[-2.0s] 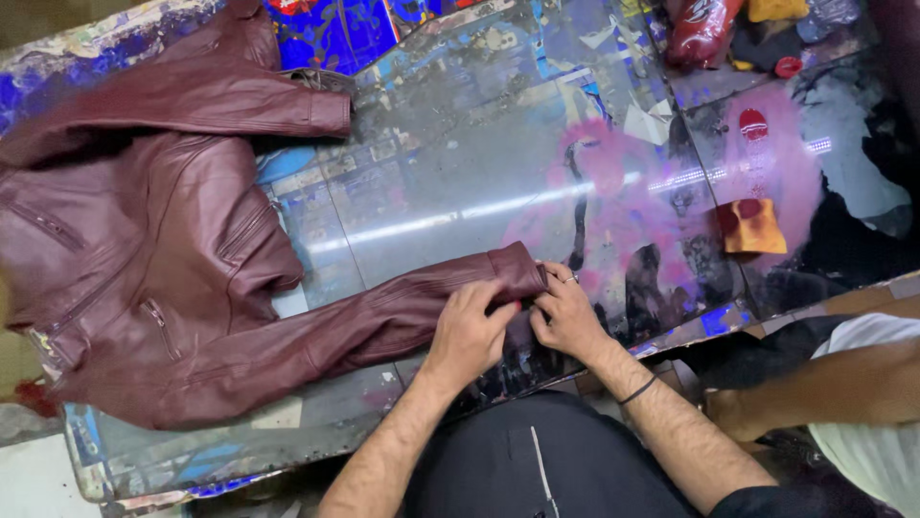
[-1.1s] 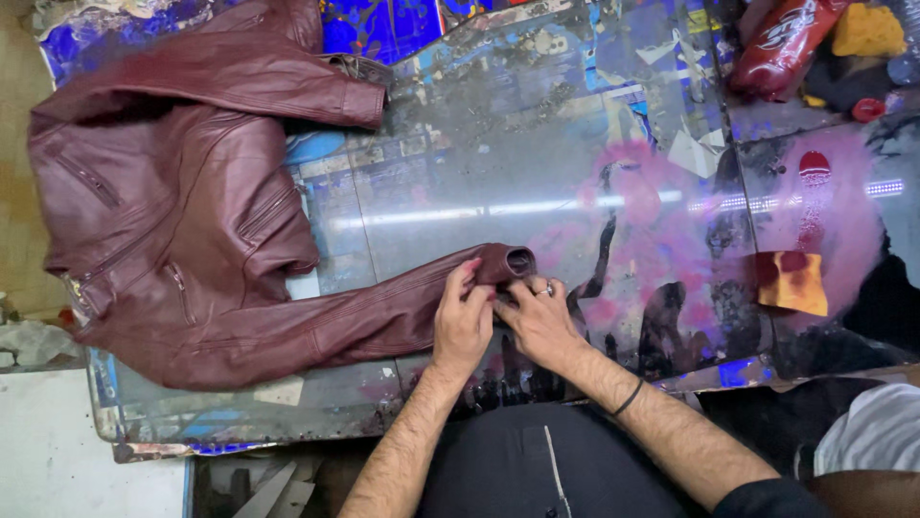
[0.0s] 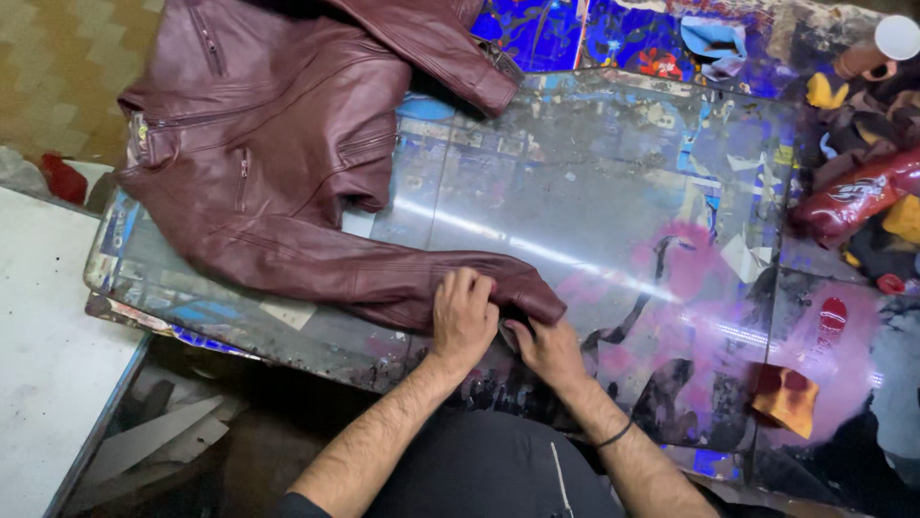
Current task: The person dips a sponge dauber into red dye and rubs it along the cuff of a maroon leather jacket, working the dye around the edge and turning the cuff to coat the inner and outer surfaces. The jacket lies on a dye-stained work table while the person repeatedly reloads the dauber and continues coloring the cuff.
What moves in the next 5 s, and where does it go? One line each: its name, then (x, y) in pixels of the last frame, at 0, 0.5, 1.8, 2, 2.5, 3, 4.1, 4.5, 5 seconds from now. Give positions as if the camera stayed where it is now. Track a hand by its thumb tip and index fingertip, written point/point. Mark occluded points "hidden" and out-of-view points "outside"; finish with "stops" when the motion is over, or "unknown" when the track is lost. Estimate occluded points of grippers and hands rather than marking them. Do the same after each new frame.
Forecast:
left hand: (486, 306)/(489, 289) (519, 341)/(503, 340) (441, 313)/(465, 301) (436, 339)/(456, 318) (441, 330)/(441, 320) (459, 340)/(451, 320) (475, 340)/(484, 307) (463, 341)/(464, 290) (424, 314)/(417, 289)
right hand: (520, 325)/(523, 305) (546, 313)/(544, 287) (510, 290)/(504, 299) (514, 297)/(504, 303) (513, 318)/(496, 311) (525, 272)/(519, 262) (518, 333)/(508, 326) (527, 309)/(519, 301) (487, 325)/(483, 301)

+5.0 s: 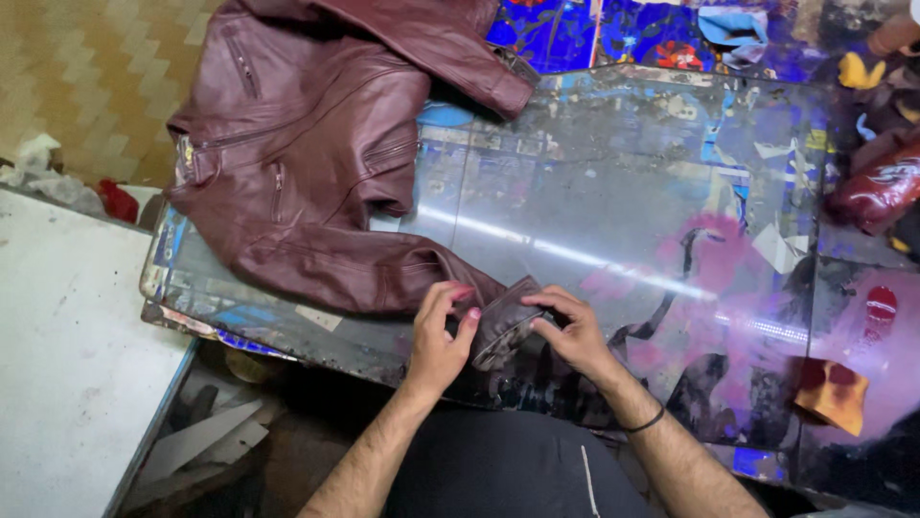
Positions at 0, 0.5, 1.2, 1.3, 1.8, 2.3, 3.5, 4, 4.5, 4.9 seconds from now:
left hand: (467, 315)/(460, 290) (506, 316)/(479, 298) (514, 280)/(510, 257) (520, 280)/(515, 259) (535, 279)/(529, 249) (475, 321)/(488, 306) (489, 290)/(494, 279) (484, 344)/(477, 317) (508, 312)/(503, 303) (492, 321)/(491, 312)
right hand: (530, 324)/(525, 301) (563, 302)/(559, 279) (569, 273)/(582, 249) (571, 275)/(580, 251) (557, 291)/(571, 266) (557, 329)/(561, 306) (518, 305)/(522, 290) (520, 336)/(538, 305) (514, 334)/(531, 309) (503, 344)/(503, 334)

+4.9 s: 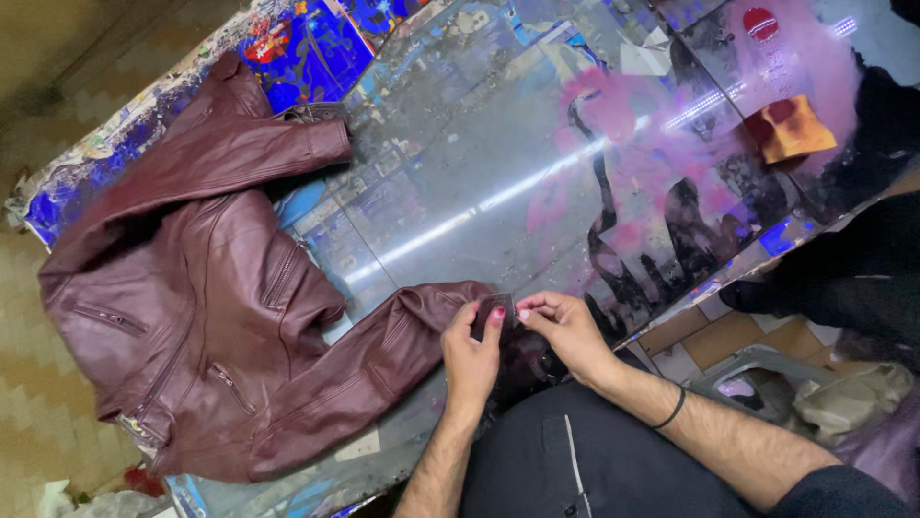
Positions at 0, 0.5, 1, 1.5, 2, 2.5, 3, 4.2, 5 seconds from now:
maroon leather jacket: (230, 298) (227, 298) (225, 295) (222, 293) (216, 302) (325, 340) (366, 369) (221, 309) (220, 310)
orange sponge dauber stained red: (789, 129) (789, 129) (789, 129) (789, 129) (789, 129) (791, 138) (789, 45) (525, 243) (507, 250)
left hand: (498, 310)/(491, 304) (497, 324)/(496, 315) (509, 278)/(500, 264) (515, 306)/(500, 274) (512, 307)/(483, 278) (527, 323)/(478, 285) (532, 316)/(482, 279) (523, 330)/(503, 290) (521, 329)/(505, 286)
right hand: (525, 316)/(518, 308) (521, 326)/(511, 313) (541, 278)/(541, 266) (529, 306)/(518, 287) (673, 236)/(682, 208) (774, 153)/(798, 121) (794, 55)/(798, 25) (533, 269)/(524, 257) (517, 273)/(510, 263)

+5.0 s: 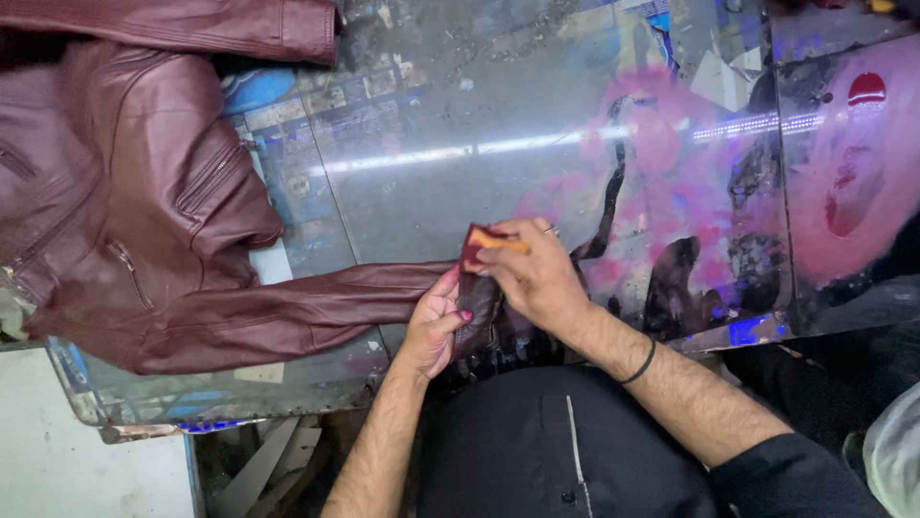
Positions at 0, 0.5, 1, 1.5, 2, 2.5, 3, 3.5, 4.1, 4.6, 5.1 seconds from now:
maroon leather jacket: (137, 187) (133, 191) (135, 187) (133, 187) (133, 186) (132, 189) (129, 186) (115, 195) (120, 197) (153, 171) (233, 200)
orange sponge dauber stained red: (486, 246) (532, 255) (485, 259) (473, 253) (490, 252) (751, 159) (784, 191) (784, 191) (784, 191) (784, 191) (812, 174)
left hand: (472, 314)/(474, 262) (476, 311)/(474, 257) (474, 314)/(476, 258) (474, 314)/(473, 256) (472, 315)/(476, 257) (461, 331)/(442, 291) (439, 342)/(444, 327) (426, 217)/(430, 193) (466, 268)/(461, 260) (476, 211)/(480, 212) (471, 237)/(476, 241)
right hand: (489, 264)/(486, 252) (556, 240)/(545, 229) (496, 276)/(480, 263) (497, 271)/(472, 258) (510, 266)/(487, 256) (735, 187)/(768, 155) (532, 322)/(527, 272) (498, 255)/(484, 189) (539, 300)/(530, 222) (592, 295)/(637, 252) (788, 169)/(843, 134)

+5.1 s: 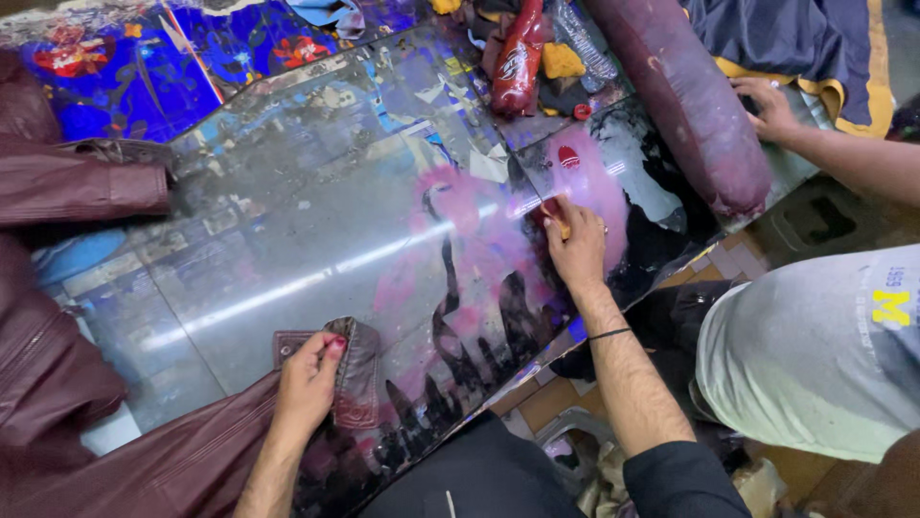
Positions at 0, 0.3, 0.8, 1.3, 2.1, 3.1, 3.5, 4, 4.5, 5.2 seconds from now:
maroon leather jacket: (43, 388) (72, 397) (114, 464) outside outside outside outside outside outside outside
orange sponge dauber stained red: (555, 217) (589, 198) (589, 206) (585, 209) (488, 317) (446, 322) (363, 349) (341, 364) (327, 347) (344, 359)
left hand: (340, 343)/(346, 347) (332, 357)/(337, 361) (318, 373)/(324, 370) (339, 363)/(333, 357) (344, 355)/(341, 357) (344, 355)/(335, 358) (323, 369)/(336, 378) (319, 379)/(335, 394) (306, 377)/(323, 385) (315, 377)/(328, 390)
right hand: (547, 220)/(563, 192) (580, 201)/(583, 185) (589, 214)/(586, 201) (592, 220)/(581, 211) (519, 316)/(505, 295) (462, 330)/(460, 300) (396, 359)/(380, 357) (381, 365)/(357, 370) (358, 357)/(339, 356) (367, 369)/(349, 362)

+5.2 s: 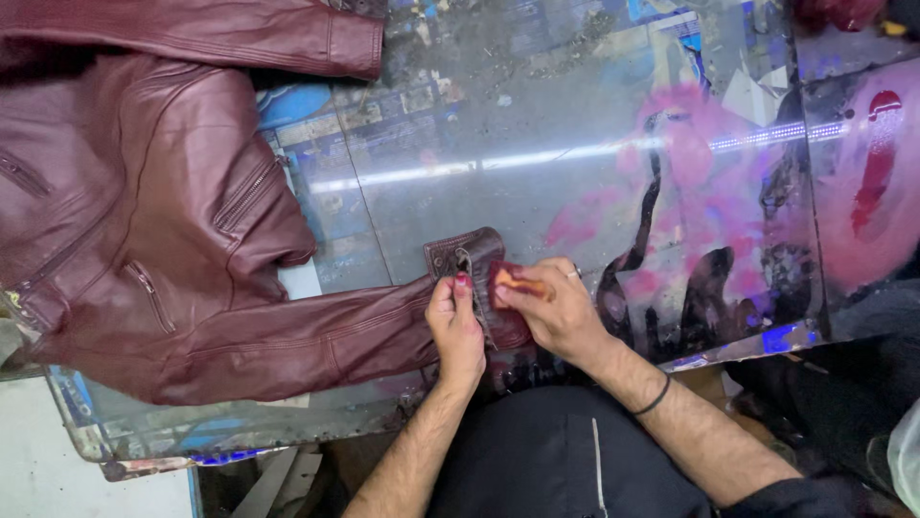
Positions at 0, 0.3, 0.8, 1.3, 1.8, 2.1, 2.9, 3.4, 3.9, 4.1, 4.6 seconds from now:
orange sponge dauber stained red: (510, 285) (517, 286) (530, 261) (563, 240) (566, 272) (539, 281) (531, 309) (530, 295) (536, 280) (564, 280) (565, 303)
left hand: (462, 279)/(471, 296) (459, 281)/(472, 300) (476, 273)/(491, 285) (495, 267)/(492, 267) (510, 290)/(512, 271) (502, 288)/(502, 276) (490, 285)/(484, 274) (482, 284)/(475, 276) (485, 281)/(495, 277) (516, 317)/(508, 277) (510, 301)/(518, 271)
right hand: (518, 292)/(506, 282) (517, 299)/(514, 284) (522, 282)/(518, 264) (566, 262)/(560, 245) (576, 292)/(576, 271) (555, 292)/(545, 286) (544, 319)/(530, 318) (549, 309)/(537, 303) (543, 298)/(530, 282) (562, 303)/(561, 284) (561, 320)/(562, 306)

